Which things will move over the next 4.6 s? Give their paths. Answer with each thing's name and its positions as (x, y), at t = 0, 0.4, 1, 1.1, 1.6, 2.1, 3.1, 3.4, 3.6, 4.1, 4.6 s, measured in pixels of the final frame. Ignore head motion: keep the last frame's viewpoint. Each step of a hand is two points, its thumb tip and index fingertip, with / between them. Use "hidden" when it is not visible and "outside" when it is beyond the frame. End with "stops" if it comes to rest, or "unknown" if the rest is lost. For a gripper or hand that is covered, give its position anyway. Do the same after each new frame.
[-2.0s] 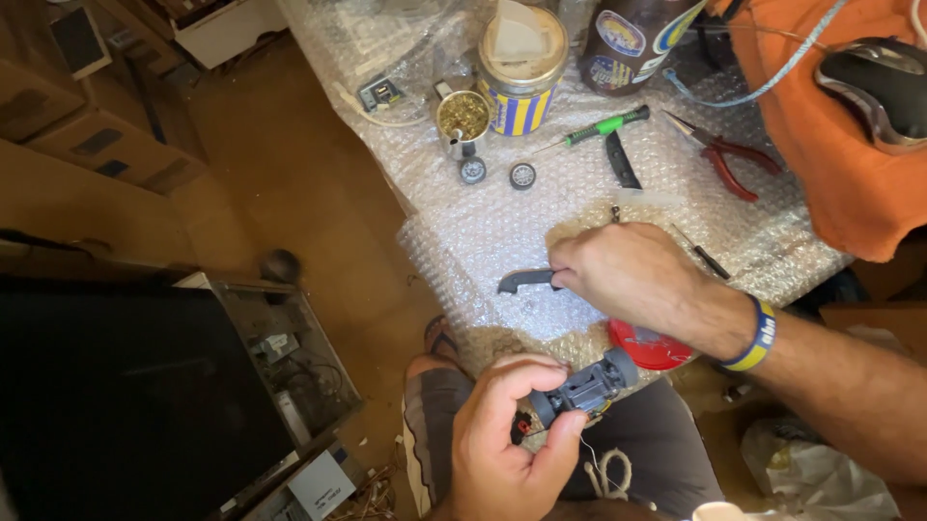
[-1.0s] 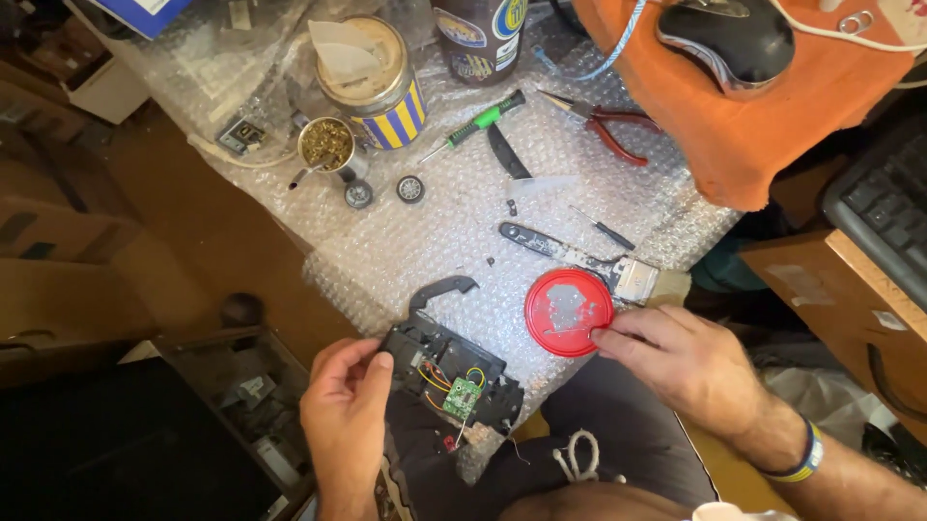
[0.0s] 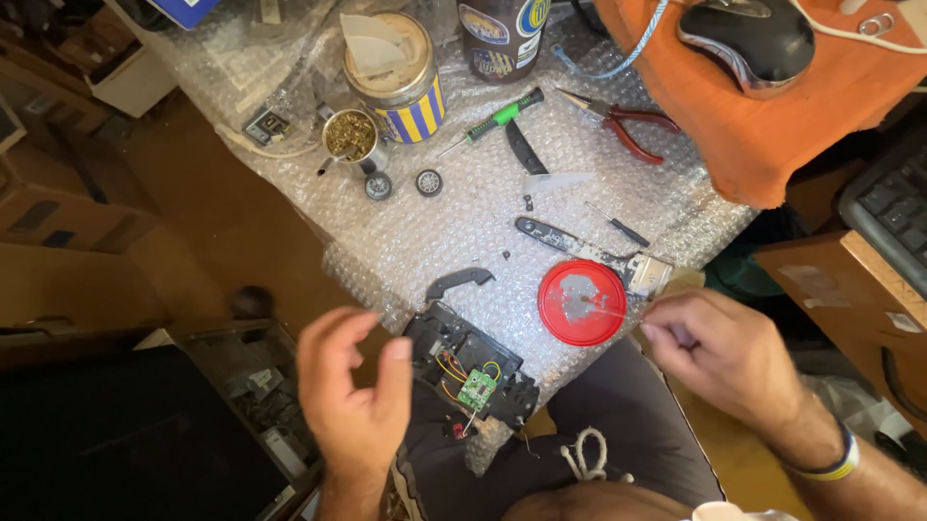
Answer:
black toy car chassis with circuit board: (469, 370) (469, 370) (469, 370) (469, 370) (469, 370) (469, 370) (442, 386) (439, 391) (445, 390) (451, 398) (455, 389)
thin metal wire applicator: (614, 311) (611, 288) (599, 295) (597, 296) (582, 314) (599, 310) (643, 309) (649, 307) (641, 302) (584, 311) (571, 317)
left hand: (401, 337)/(381, 319) (544, 340)/(538, 272) (561, 344)/(553, 274) (561, 344)/(551, 278) (558, 347)/(549, 279) (559, 346)/(551, 276) (407, 362)/(410, 359) (417, 366)/(409, 350) (433, 356)/(422, 345) (453, 368)/(437, 341) (442, 354)/(435, 329)
right hand: (648, 328)/(652, 321) (650, 303)/(634, 284) (638, 311)/(613, 297) (637, 312)/(611, 301) (629, 315)/(601, 316) (635, 314)/(612, 312) (674, 315)/(651, 312) (678, 317)/(657, 306) (671, 322)/(651, 305) (624, 323)/(600, 309) (608, 323)/(586, 311)

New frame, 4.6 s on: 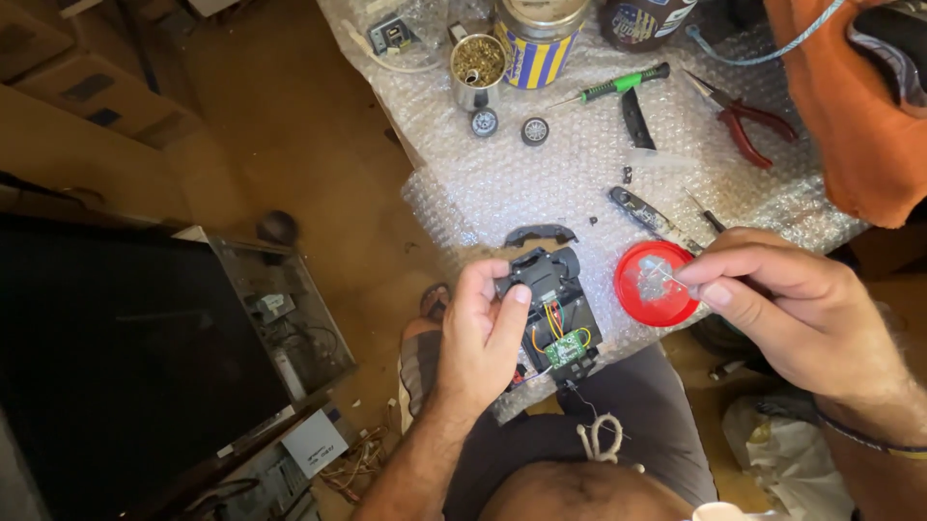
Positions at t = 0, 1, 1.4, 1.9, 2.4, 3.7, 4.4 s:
black toy car chassis with circuit board: (550, 316) (571, 313) stops
thin metal wire applicator: (671, 278) (570, 270) (558, 272) (559, 272) (568, 271) (579, 271) (585, 270)
left hand: (520, 291)/(511, 268) (552, 316)/(538, 288) stops
right hand: (709, 291)/(685, 276) (619, 247)/(584, 262) (602, 249)/(572, 263) (604, 248)/(575, 263) (610, 256)/(582, 266) (641, 266)/(602, 266) (643, 260)/(609, 263)

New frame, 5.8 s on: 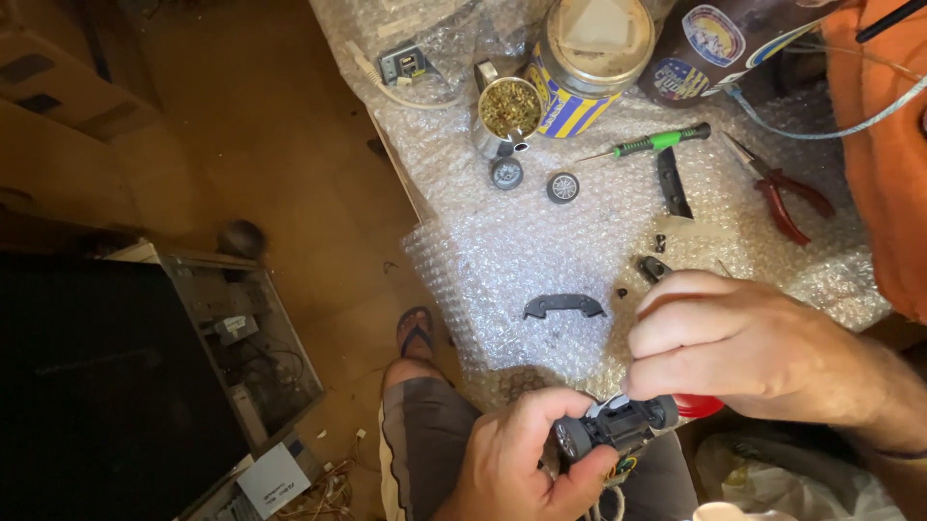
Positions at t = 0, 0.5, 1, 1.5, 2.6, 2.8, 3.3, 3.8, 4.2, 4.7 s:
thin metal wire applicator: (611, 401) (622, 401) (629, 392) (630, 389) (639, 418) (634, 421) (617, 440) (620, 439) (668, 398) hidden
left hand: (606, 450)/(582, 399) (608, 453)/(583, 400) (604, 456)/(570, 407) (603, 459)/(573, 413) (616, 458)/(582, 421) (615, 458)/(579, 417) (619, 459)/(577, 430) (617, 462)/(577, 425) (616, 463)/(563, 427) (618, 462)/(560, 434)
right hand: (661, 381)/(639, 391) (665, 384)/(638, 388) (680, 394)/(644, 387) (671, 389)/(645, 387) (698, 452)/(663, 432) (688, 466)/(654, 437) outside/(629, 464) outside/(636, 457) (731, 423)/(688, 397) (718, 405)/(675, 396)

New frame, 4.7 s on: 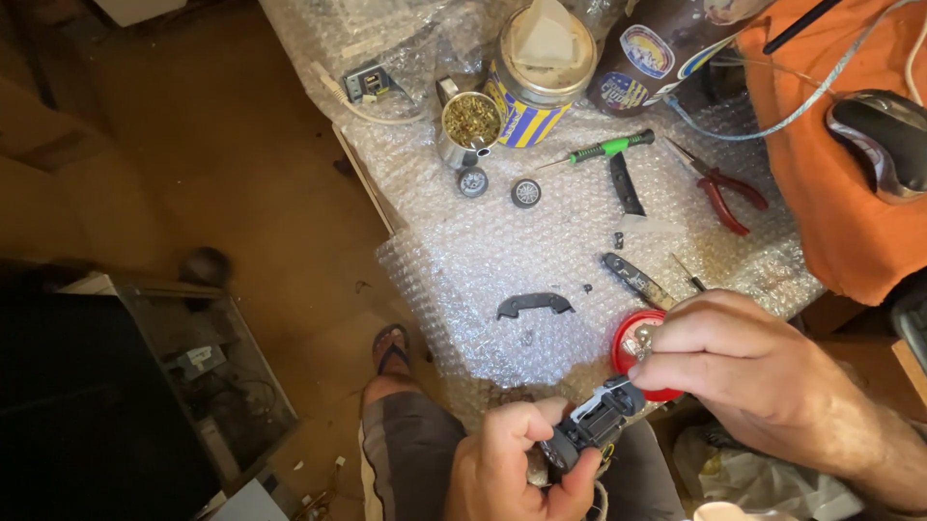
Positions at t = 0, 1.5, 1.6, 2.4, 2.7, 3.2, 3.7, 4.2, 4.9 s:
black toy car chassis with circuit board: (595, 424) (556, 426) (556, 432) (564, 431) (568, 437) (560, 426) (564, 419) (566, 418) (561, 412)
curved dark gray plastic bumper: (535, 301) (535, 301) (535, 301) (525, 307) (532, 319) (553, 360) (547, 374) (546, 380) (548, 385)
thin metal wire applicator: hidden (687, 362) (684, 360) (724, 326) stops
left hand: (593, 448)/(537, 427) (532, 433)/(503, 393) (532, 436)/(503, 402) (546, 449)/(509, 401) (553, 456)/(515, 405) (542, 420)/(492, 372) (546, 417)/(489, 351) (547, 417)/(497, 355) (546, 416)/(523, 368)
right hand: (677, 383)/(638, 378) (714, 370)/(705, 366) (699, 364)/(698, 357) (549, 317)/(550, 297) (559, 320)/(560, 308) (590, 358)/(571, 345) (579, 365)/(563, 354) (581, 368)/(563, 361) (586, 369)/(564, 366)

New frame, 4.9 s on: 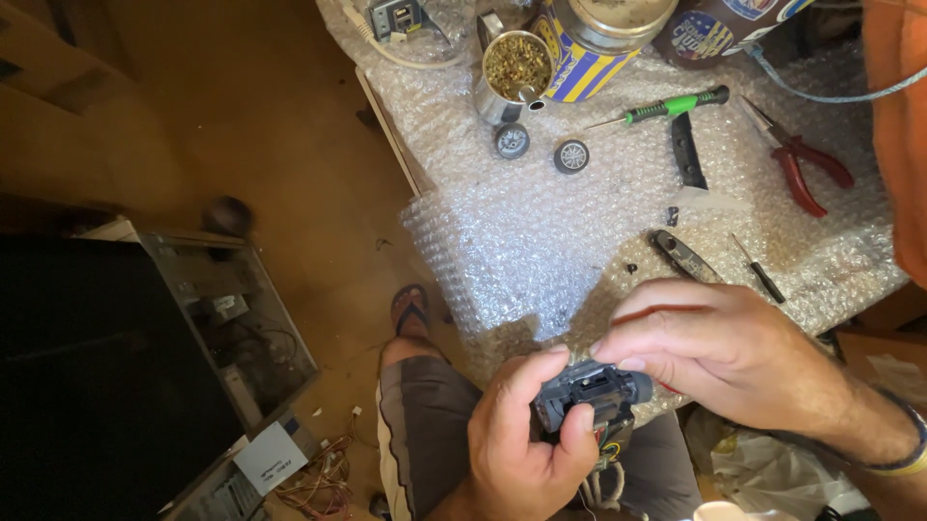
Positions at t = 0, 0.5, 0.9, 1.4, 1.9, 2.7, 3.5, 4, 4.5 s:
black toy car chassis with circuit board: (597, 405) (596, 403) (596, 403) (596, 401) (594, 393) (592, 390) (592, 389) (577, 362) (581, 378)
curved dark gray plastic bumper: (582, 372) (583, 367) (583, 366) (583, 364) (585, 357) (584, 352) (583, 352) (570, 324) (568, 325)
left hand: (581, 408)/(557, 354) (577, 407)/(563, 356) (578, 406)/(564, 357) (579, 401)/(567, 356) (573, 392)/(560, 347) (574, 385)/(559, 342) (577, 385)/(562, 344) (567, 356)/(552, 314) (561, 351)/(547, 313)
right hand: (628, 360)/(602, 353) (629, 360)/(601, 353) (628, 362)/(601, 353) (624, 369)/(597, 346) (611, 393)/(596, 343) (611, 382)/(591, 331) (610, 384)/(592, 331) (608, 358)/(587, 305) (594, 350)/(577, 304)

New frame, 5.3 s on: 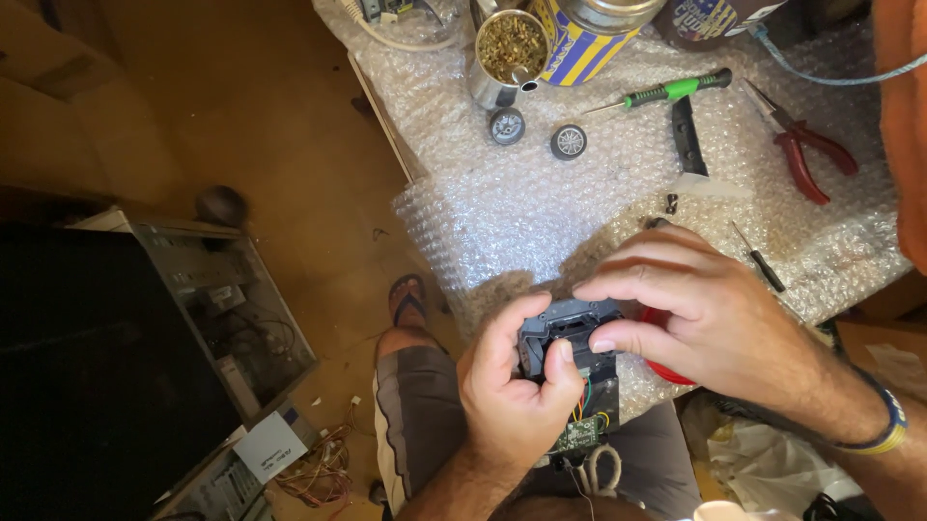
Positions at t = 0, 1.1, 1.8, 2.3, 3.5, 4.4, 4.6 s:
black toy car chassis with circuit board: (579, 366) (590, 387) (589, 386) (585, 379) (587, 380) (589, 369) (583, 364)
curved dark gray plastic bumper: (568, 310) (571, 304) (571, 307) (567, 307) (570, 304) (575, 293) (576, 289)
left hand: (558, 345)/(537, 300) (546, 331)/(536, 292) (553, 336)/(544, 297) (554, 340)/(540, 297) (554, 335)/(545, 284) (588, 333)/(552, 267) (589, 339)/(555, 270)
right hand: (594, 344)/(582, 292) (613, 355)/(601, 291) (595, 349)/(586, 296) (588, 344)/(584, 293) (591, 347)/(582, 290) (589, 333)/(586, 287) (590, 330)/(580, 284)

